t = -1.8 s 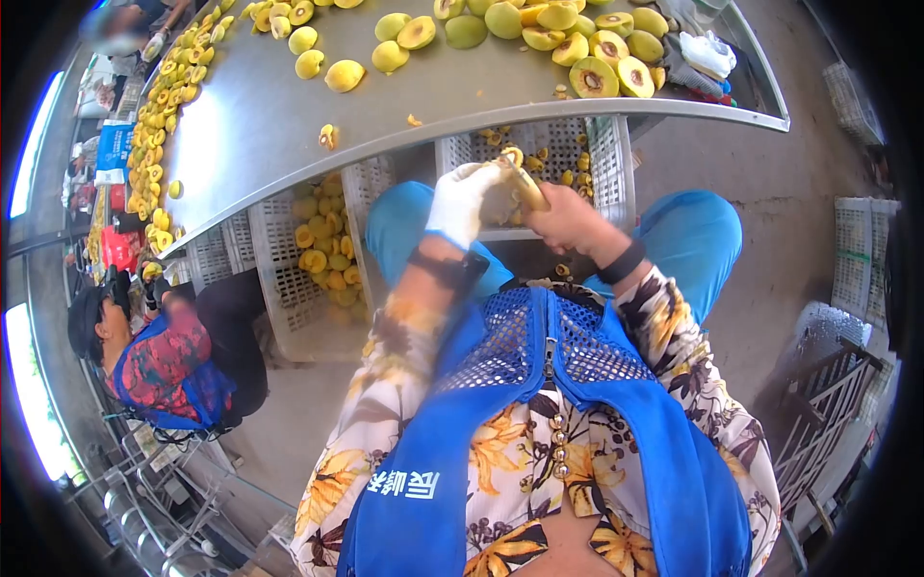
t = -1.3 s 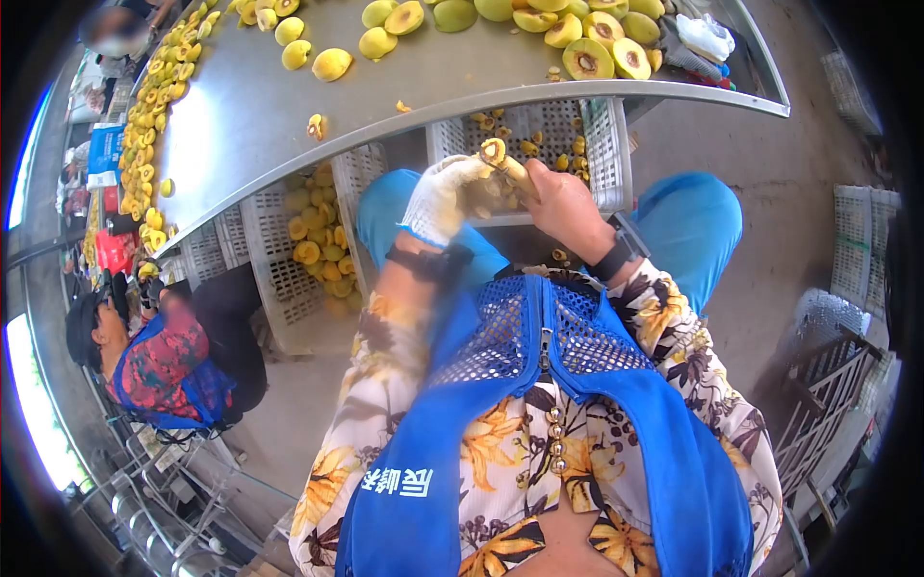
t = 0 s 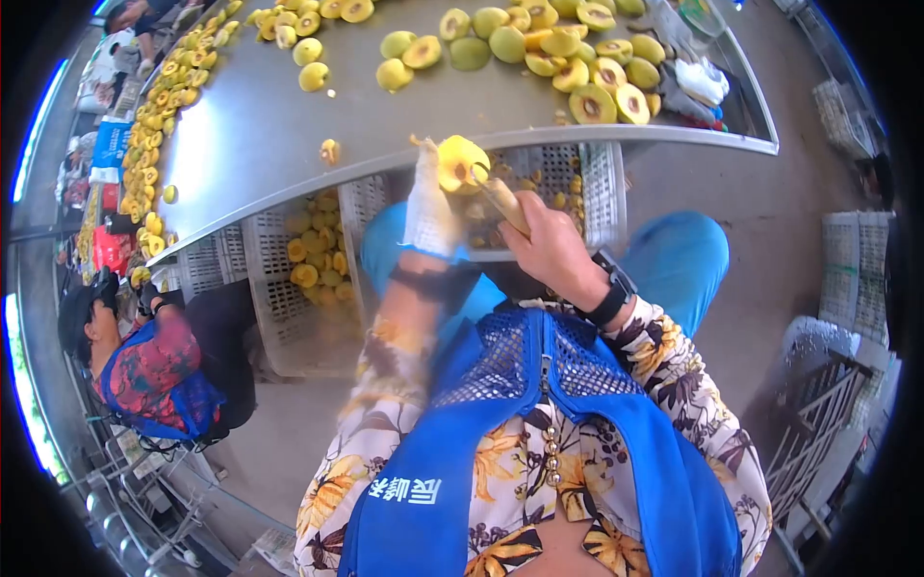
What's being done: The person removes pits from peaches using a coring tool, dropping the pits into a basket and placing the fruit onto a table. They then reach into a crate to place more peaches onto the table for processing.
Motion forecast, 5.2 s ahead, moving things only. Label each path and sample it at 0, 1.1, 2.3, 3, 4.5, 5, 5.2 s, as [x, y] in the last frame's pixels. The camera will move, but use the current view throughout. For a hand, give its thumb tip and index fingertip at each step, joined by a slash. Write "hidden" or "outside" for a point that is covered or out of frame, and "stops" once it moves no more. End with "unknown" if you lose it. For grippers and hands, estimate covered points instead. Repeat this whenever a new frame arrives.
wooden-handled coring tool: [502, 199] [552, 197] [533, 224] [524, 240] [519, 251] stops
yellow peach half: [461, 163] [531, 203] [518, 209] [522, 219] [516, 225] [506, 224] [506, 222]
left hand: [420, 144]/[467, 149] [515, 184]/[527, 180] [494, 183]/[505, 178] [501, 180]/[511, 181] [504, 182]/[515, 202] [490, 177]/[512, 198] [491, 177]/[509, 197]
right hand: [506, 227]/[516, 205] [539, 212]/[550, 196] [534, 248]/[546, 245] [519, 261]/[527, 260] [511, 285]/[513, 285] [510, 279]/[513, 267] [506, 288]/[504, 287]

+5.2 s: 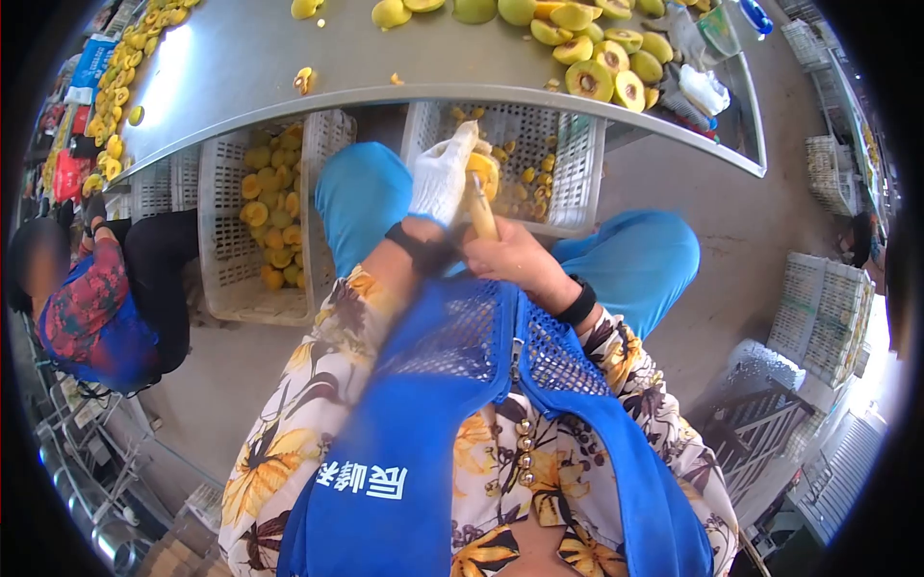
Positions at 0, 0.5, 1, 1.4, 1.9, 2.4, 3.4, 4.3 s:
wooden-handled coring tool: [481, 212] [506, 185] [523, 188] [594, 186] [585, 135] [512, 167] [500, 191] [488, 198]
yellow peach half: [481, 176] [409, 149] hidden hidden hidden hidden hidden hidden
yellow-green peach half: [588, 81] [588, 81] [588, 81] [603, 85] [533, 129] [491, 143] [492, 161] [491, 168]
left hand: [473, 127]/[488, 152] [373, 115]/[406, 123] [561, 49]/[560, 29] [610, 86]/[609, 61] [512, 98]/[527, 95] [472, 109]/[485, 110] [497, 113]/[506, 130] [506, 129]/[504, 144]
right hand: [467, 248]/[465, 248] [483, 220]/[483, 217] [510, 208]/[518, 209] [576, 201]/[587, 190] [552, 139]/[547, 130] [506, 197]/[526, 190] [496, 215]/[509, 210] [481, 228]/[485, 216]

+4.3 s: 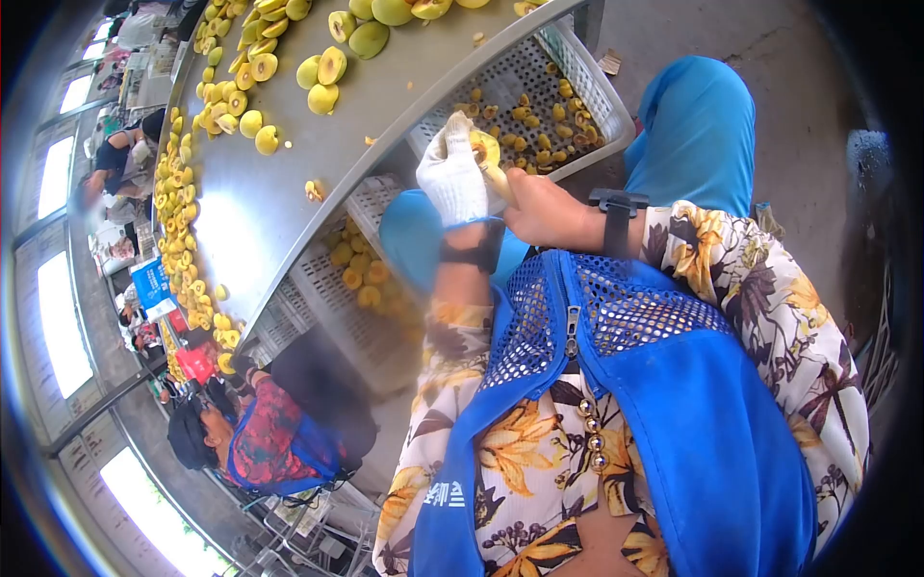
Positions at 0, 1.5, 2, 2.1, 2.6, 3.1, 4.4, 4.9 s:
wooden-handled coring tool: [498, 180] [496, 198] [497, 188] [496, 189] [508, 191] [496, 191] [513, 126] [531, 140]
yellow-green peach half: [484, 153] [482, 169] [484, 160] [487, 159] [492, 163] [488, 158] [350, 263] hidden
left hand: [456, 120]/[471, 128] [436, 139]/[463, 142] [445, 128]/[464, 132] [447, 128]/[467, 132] [446, 131]/[471, 138] [435, 135]/[469, 134] [310, 258]/[313, 256] [413, 1]/outside
right hand: [509, 210]/[510, 195] [503, 225]/[506, 209] [510, 217]/[513, 202] [505, 218]/[510, 209] [520, 220]/[526, 201] [503, 227]/[507, 224] [514, 148]/[532, 134] [527, 162]/[541, 147]

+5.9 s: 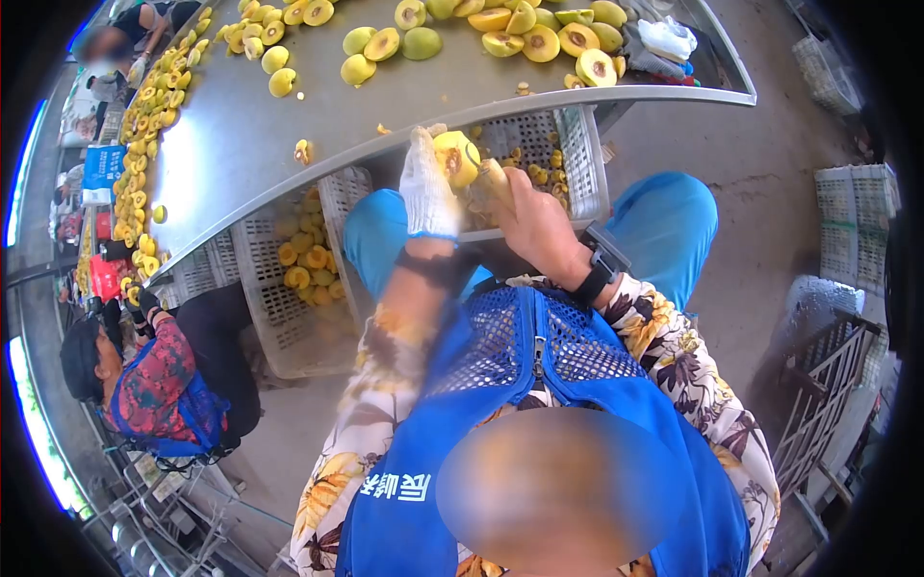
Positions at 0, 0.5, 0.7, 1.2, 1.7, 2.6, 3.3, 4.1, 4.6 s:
wooden-handled coring tool: [495, 180] [486, 202] [483, 206] [478, 208] [482, 198] [537, 174] [505, 176] [495, 207] [484, 199]
yellow-green peach half: [455, 157] [471, 173] [472, 175] [471, 174] hidden hidden hidden hidden hidden
yellow peach half: [357, 69] [357, 69] [357, 69] [357, 69] [357, 69] hidden [487, 151] [480, 177] [473, 167]
left hand: [415, 135]/[442, 130] [436, 135]/[469, 144] [439, 132]/[473, 152] [419, 135]/[464, 144] [321, 90]/[304, 81] [471, 87]/[455, 67] [455, 122]/[470, 127] [436, 129]/[470, 149] [416, 137]/[462, 142]
right hand: [497, 205]/[507, 174] [498, 232]/[503, 222] [494, 237]/[503, 225] [479, 249]/[477, 239] [478, 222]/[493, 206] [528, 193]/[540, 186] [513, 199]/[524, 188] [509, 231]/[510, 216] [490, 228]/[479, 226]

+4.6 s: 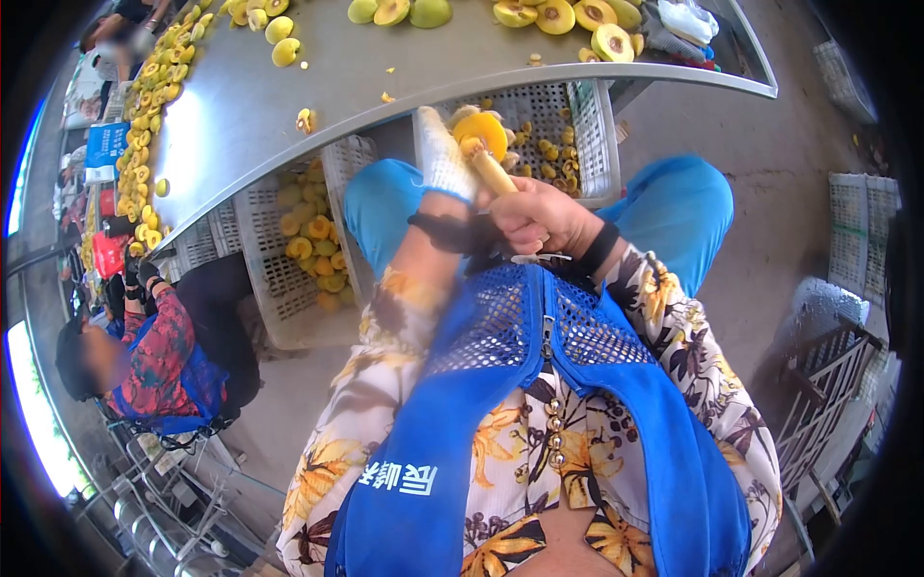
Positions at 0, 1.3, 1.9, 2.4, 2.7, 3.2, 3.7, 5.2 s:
wooden-handled coring tool: [491, 172] [527, 85] [494, 156] [492, 178] [488, 182] [515, 165] [545, 156] [494, 167]
yellow peach half: [391, 10] [488, 91] [471, 134] [479, 144] [484, 145] hidden hidden hidden
green peach half: [430, 12] [430, 12] [430, 12] [430, 12] [430, 12] [430, 12] outside [477, 130]
left hand: [422, 106]/[470, 112] [486, 110]/[474, 76] [438, 108]/[464, 106] [438, 114]/[470, 122] [442, 117]/[477, 123] [294, 154]/[277, 156] outside [439, 90]/[471, 98]
right hand: [497, 203]/[485, 200] [506, 94]/[499, 100] [502, 181]/[516, 169] [502, 205]/[507, 191] [486, 210]/[481, 209] [503, 180]/[516, 188] [538, 171]/[551, 169] [500, 193]/[510, 182]

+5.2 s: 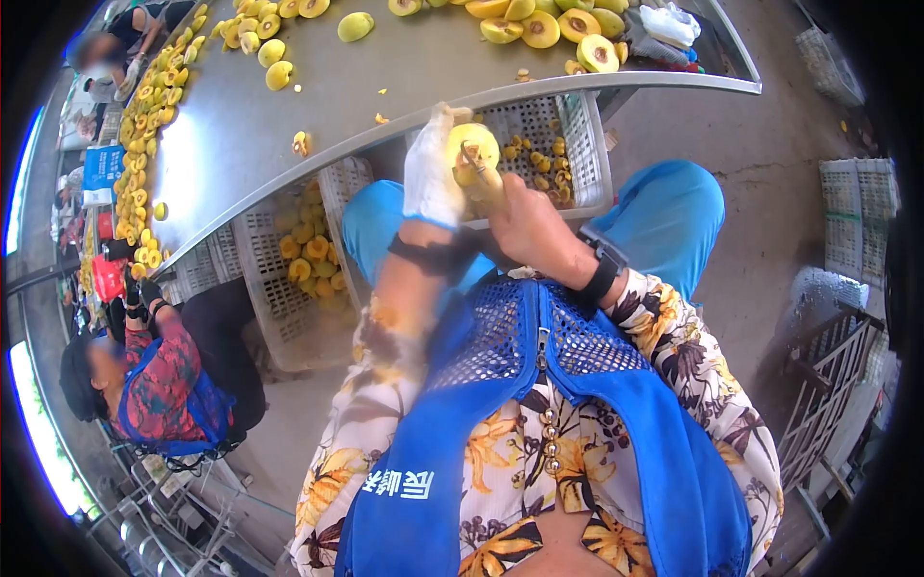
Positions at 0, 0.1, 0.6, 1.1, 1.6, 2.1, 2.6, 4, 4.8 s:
wooden-handled coring tool: [488, 183] [482, 187] [487, 196] [479, 189] [516, 180] [553, 165] [527, 110] [494, 185] [516, 176]
green peach half: [471, 149] [472, 151] [475, 158] [465, 151] [309, 192] hidden hidden hidden hidden
yellow peach half: [501, 30] [501, 30] [501, 30] [501, 30] [501, 30] [506, 32] [493, 115] [484, 137] hidden
left hand: [432, 111]/[463, 117] [431, 112]/[460, 121] [419, 113]/[475, 130] [410, 104]/[466, 128] [288, 157]/[286, 163] [504, 22]/[484, 14] [467, 87]/[484, 89] [469, 102]/[491, 129] [501, 1]/outside
right hand: [495, 208]/[505, 197] [489, 209]/[497, 199] [490, 232]/[489, 228] [483, 225]/[471, 222] [503, 196]/[513, 189] [543, 181]/[550, 185] [502, 129]/[497, 118] [494, 217]/[491, 213] [515, 195]/[529, 183]

